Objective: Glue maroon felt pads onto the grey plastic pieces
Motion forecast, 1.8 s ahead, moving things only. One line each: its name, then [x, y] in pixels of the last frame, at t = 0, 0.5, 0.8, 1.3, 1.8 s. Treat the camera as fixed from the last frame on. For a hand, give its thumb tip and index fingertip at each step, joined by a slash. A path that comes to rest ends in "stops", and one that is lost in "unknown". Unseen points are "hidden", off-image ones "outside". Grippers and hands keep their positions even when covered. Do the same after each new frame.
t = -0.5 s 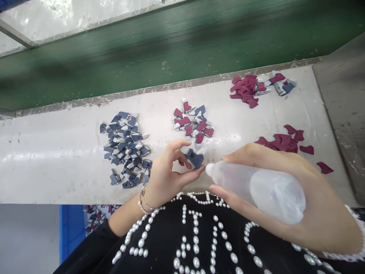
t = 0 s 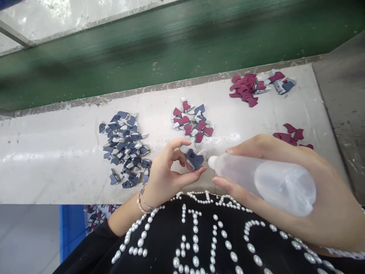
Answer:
translucent glue bottle: [265, 181] [263, 180] [299, 165] [210, 169] [210, 173]
grey plastic piece: [194, 158] [195, 160] [183, 163] [177, 146] [187, 144]
left hand: [204, 173]/[191, 145] [207, 177]/[193, 147] [200, 174]/[182, 156] [184, 151]/[174, 142] [191, 150]/[185, 143]
right hand: [218, 179]/[230, 169] [215, 180]/[227, 168] [239, 166]/[251, 149] [206, 177]/[199, 165] [259, 139]/[262, 136]

